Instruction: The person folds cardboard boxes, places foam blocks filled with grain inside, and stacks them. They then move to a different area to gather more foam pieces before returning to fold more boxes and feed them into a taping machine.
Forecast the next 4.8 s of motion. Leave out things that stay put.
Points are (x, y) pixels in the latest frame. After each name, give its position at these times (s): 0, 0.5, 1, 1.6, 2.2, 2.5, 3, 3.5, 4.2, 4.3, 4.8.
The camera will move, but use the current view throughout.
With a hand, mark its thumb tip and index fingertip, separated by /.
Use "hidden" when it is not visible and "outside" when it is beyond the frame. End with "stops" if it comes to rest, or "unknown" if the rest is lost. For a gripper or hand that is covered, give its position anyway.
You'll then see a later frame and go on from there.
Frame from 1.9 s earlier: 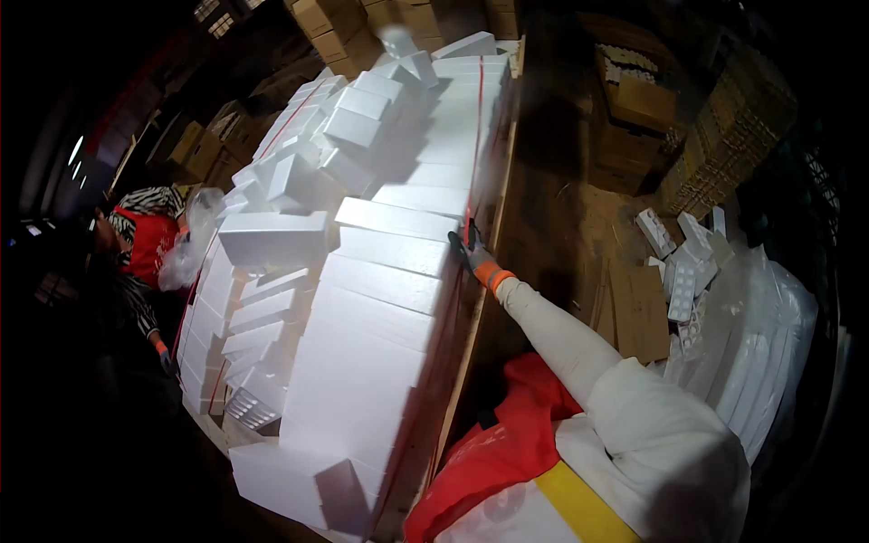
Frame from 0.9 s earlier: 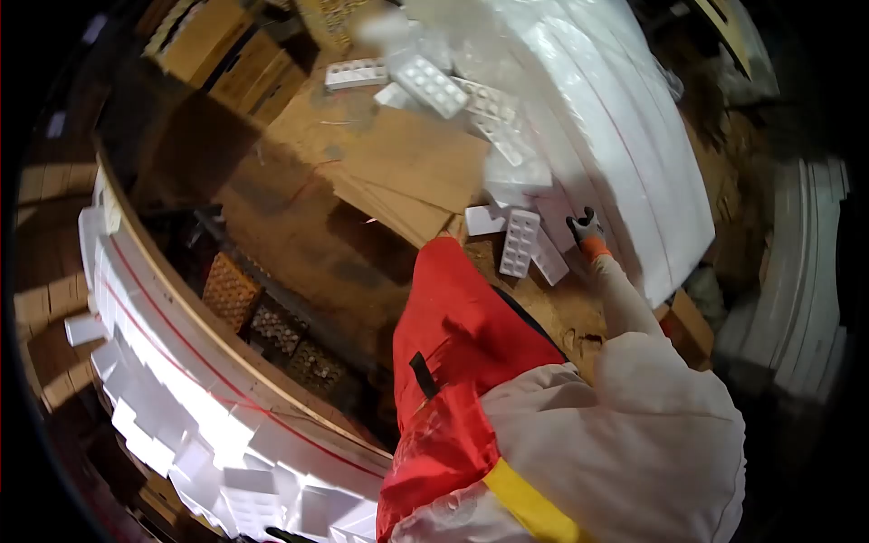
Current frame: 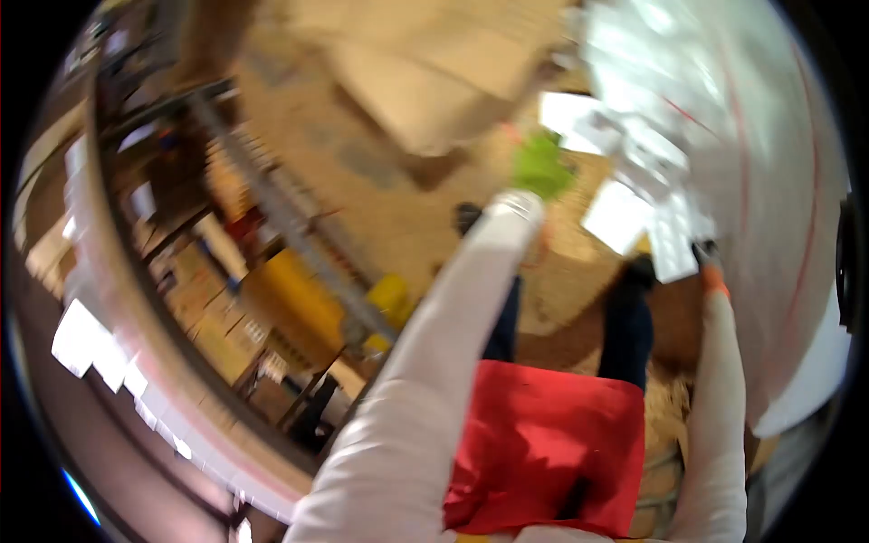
white foam egg tray: (573, 122) (612, 161) (656, 220) hidden (198, 467) (177, 458) (177, 458) (177, 458) hidden hidden hidden
white foam egg tray: (672, 236) (665, 270) (709, 272) hidden (162, 430) (169, 432) (169, 432) (169, 432) (169, 432) (169, 432) hidden
white foam egg tray: (633, 190) (643, 213) (787, 237) (97, 316) (97, 316) (97, 316) (97, 316) (97, 316) (97, 316) (97, 316) hidden
left hand: (573, 167)/(558, 138) (587, 175)/(577, 140) (618, 303)/(593, 272) (134, 497)/(106, 418) (208, 499)/(214, 490) (168, 480)/(170, 479) unknown
right hand: (688, 248)/(698, 239) (680, 241)/(695, 237) (711, 314)/(725, 310) unknown

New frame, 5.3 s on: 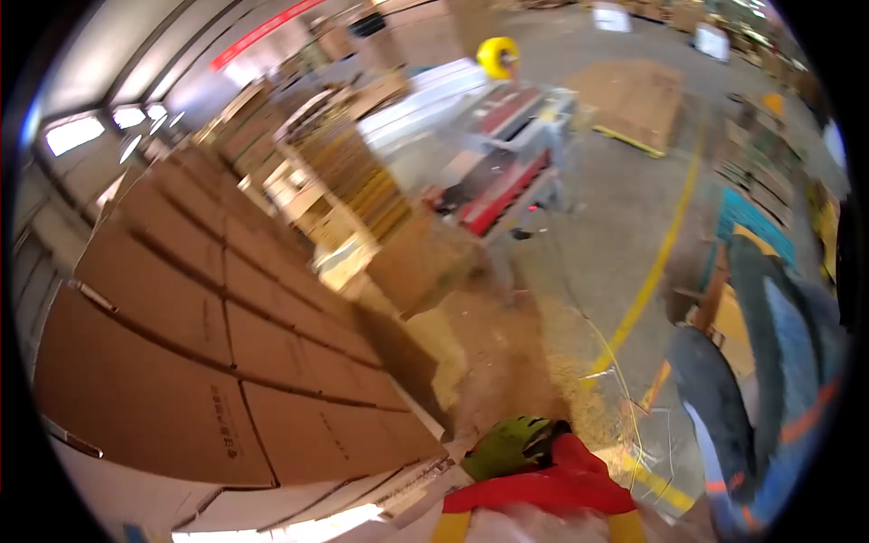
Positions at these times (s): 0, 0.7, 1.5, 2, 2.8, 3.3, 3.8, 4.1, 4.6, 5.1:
brown cardboard box: hidden (210, 160) (171, 203) (267, 152) (373, 197) (394, 216) (389, 215) (388, 217) (406, 209) (399, 188)
left hand: (541, 455)/(550, 424) (454, 287)/(445, 273) (261, 223)/(247, 223) (254, 220)/(251, 211) (350, 218)/(344, 210) (384, 222)/(383, 214) (381, 235)/(369, 231) (378, 241)/(366, 246) (394, 227)/(384, 236) (370, 233)/(362, 239)
right hand: (694, 370)/(719, 327) (417, 189)/(388, 164) (153, 195)/(143, 169) (257, 86)/(254, 80) (418, 170)/(411, 165) (414, 209)/(410, 204) (406, 203)/(407, 200) (393, 199)/(391, 198) (406, 210)/(402, 204) (272, 211)/(256, 194)

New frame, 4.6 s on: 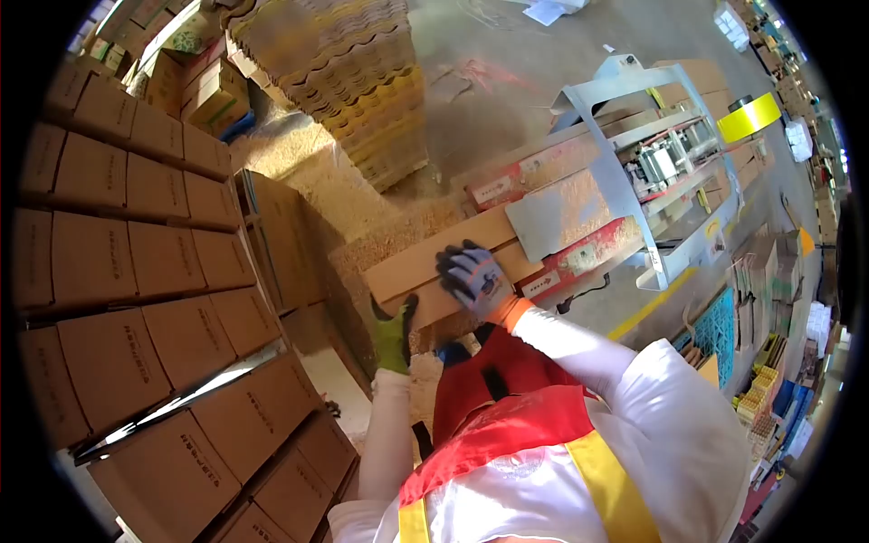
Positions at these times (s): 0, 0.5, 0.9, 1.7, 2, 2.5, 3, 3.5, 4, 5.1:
brown cardboard box: (448, 267) (465, 280) hidden hidden hidden hidden hidden hidden hidden hidden
brown cardboard box: (175, 515) (175, 515) (153, 525) (425, 274) (417, 273) (450, 269) (472, 273) hidden hidden hidden
brown cardboard box: hidden hidden hidden (209, 434) (209, 434) (209, 434) (209, 434) (281, 369) (427, 272) (454, 268)
left hand: (414, 297)/(385, 282) (369, 327)/(350, 321) (261, 411)/(255, 404) (371, 337)/(356, 312) (388, 295)/(344, 274) (402, 292)/(383, 276) (349, 359)/(329, 348) (328, 400)/(311, 387) (367, 307)/(366, 297) (399, 311)/(364, 295)
right hand: (452, 291)/(446, 268) (227, 533)/(171, 523) outside (515, 290)/(493, 277) (484, 260)/(483, 242) (453, 288)/(450, 263) (247, 495)/(207, 477) (373, 470)/(327, 469) (507, 291)/(496, 272) (327, 391)/(290, 375)

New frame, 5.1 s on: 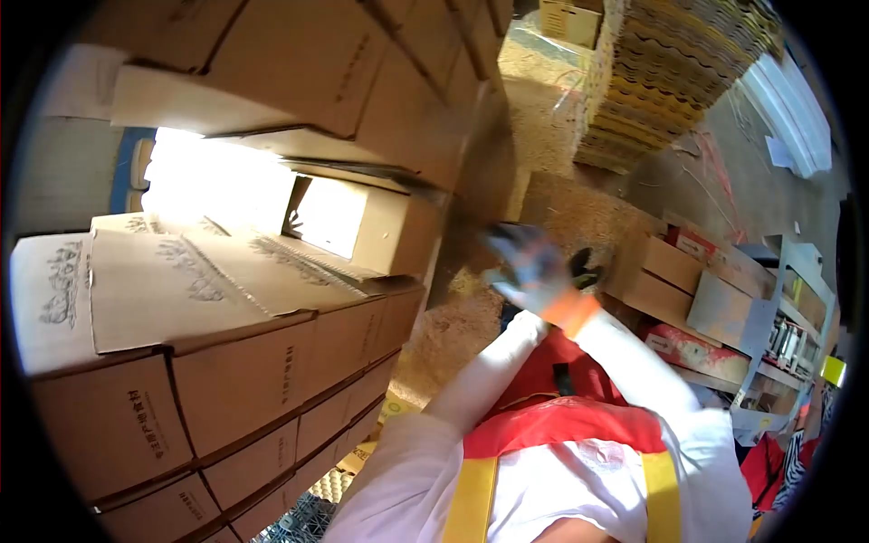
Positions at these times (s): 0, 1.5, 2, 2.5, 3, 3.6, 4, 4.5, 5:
brown cardboard box: (360, 224) (635, 264) (619, 261) (647, 273) (676, 282) (755, 365) hidden hidden hidden
brown cardboard box: (275, 58) (275, 58) (275, 58) (275, 58) (275, 58) (275, 58) (275, 58) (194, 29) (630, 214)
left hand: (592, 269)/(571, 231) (557, 271)/(568, 249) (544, 244)/(518, 213) (581, 266)/(558, 233) (615, 288)/(587, 250) (628, 290)/(630, 278) (569, 191)/(566, 158) (390, 27)/(374, 2) (620, 208)/(621, 184)
right hand: (503, 278)/(491, 236) (641, 289)/(641, 290) (654, 272)/(665, 248) (617, 291)/(628, 274) (658, 300)/(666, 293) (681, 326)/(692, 313) (637, 111)/outside unknown

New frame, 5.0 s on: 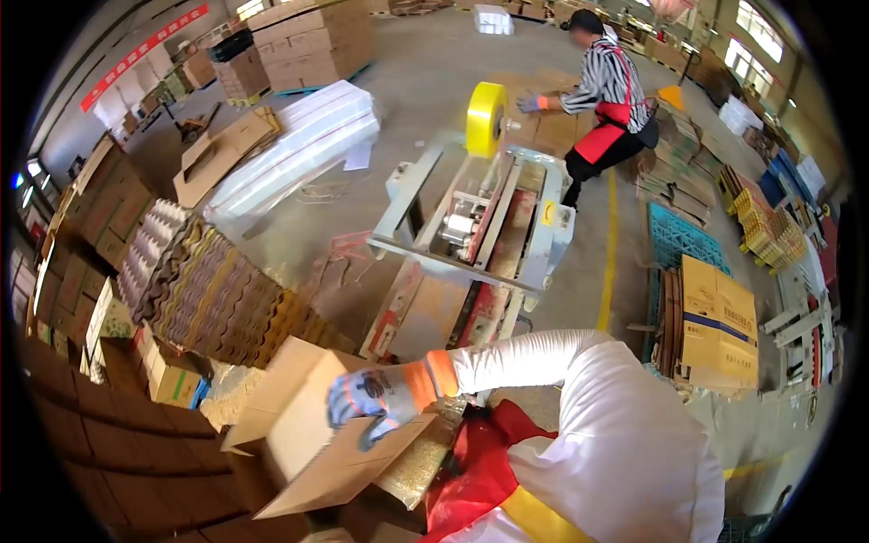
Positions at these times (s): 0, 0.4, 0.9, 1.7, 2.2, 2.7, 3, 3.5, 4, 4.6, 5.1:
brown cardboard box: (326, 428) (377, 414) (374, 414) (368, 424) (376, 418) (390, 386) hidden hidden hidden hidden hidden
brown cardboard box: outside outside outside outside outside outside outside (328, 427) (348, 422) (356, 420) (356, 398)
left hand: (319, 438)/(307, 427) (346, 461)/(347, 453) (354, 452)/(346, 446) (355, 444)/(340, 447) (367, 433)/(352, 431) (294, 505)/(289, 497) (242, 530)/(230, 531) (353, 485)/(332, 469) (333, 452)/(346, 448) (389, 424)/(372, 428) outside
right hand: (369, 449)/(341, 426) (431, 396)/(416, 399) (414, 403)/(396, 387) (377, 397)/(373, 384) (391, 419)/(378, 408) unknown

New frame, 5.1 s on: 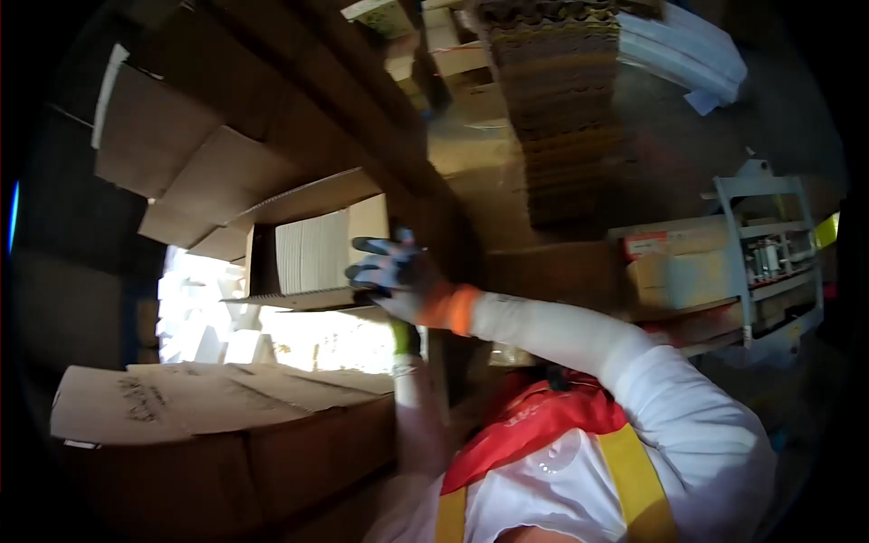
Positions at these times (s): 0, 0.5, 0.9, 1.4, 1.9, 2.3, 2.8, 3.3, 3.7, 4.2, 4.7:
brown cardboard box: (319, 251) (595, 276) (589, 273) (609, 284) (653, 279) hidden hidden hidden hidden hidden hidden
brown cardboard box: (360, 273) (360, 273) (360, 273) (360, 273) (361, 272) (572, 288) (559, 294) (618, 287) hidden hidden hidden
stack of brown cardboard boxes: (231, 455) (231, 455) (231, 455) (231, 455) (231, 455) (231, 455) (231, 455) (231, 455) (231, 455) (256, 511) (219, 412)
left hand: (404, 313)/(394, 307) (505, 288)/(511, 285) (528, 301)/(527, 287) (585, 311)/(562, 291) (417, 345)/(389, 356) (529, 343)/(521, 315) (528, 308)/(510, 293) (586, 307)/(569, 289) (400, 477)/(389, 473) (339, 535)/(335, 536) (364, 489)/(361, 484)
right hand: (367, 296)/(359, 282) (631, 332)/(620, 318) (622, 284)/(632, 259) (609, 287)/(620, 268) (406, 298)/(397, 291) (631, 322)/(623, 310) (588, 235)/(600, 197) (598, 296)/(604, 273) (366, 381)/(352, 359) (339, 384)/(331, 383) (355, 258)/(357, 260)

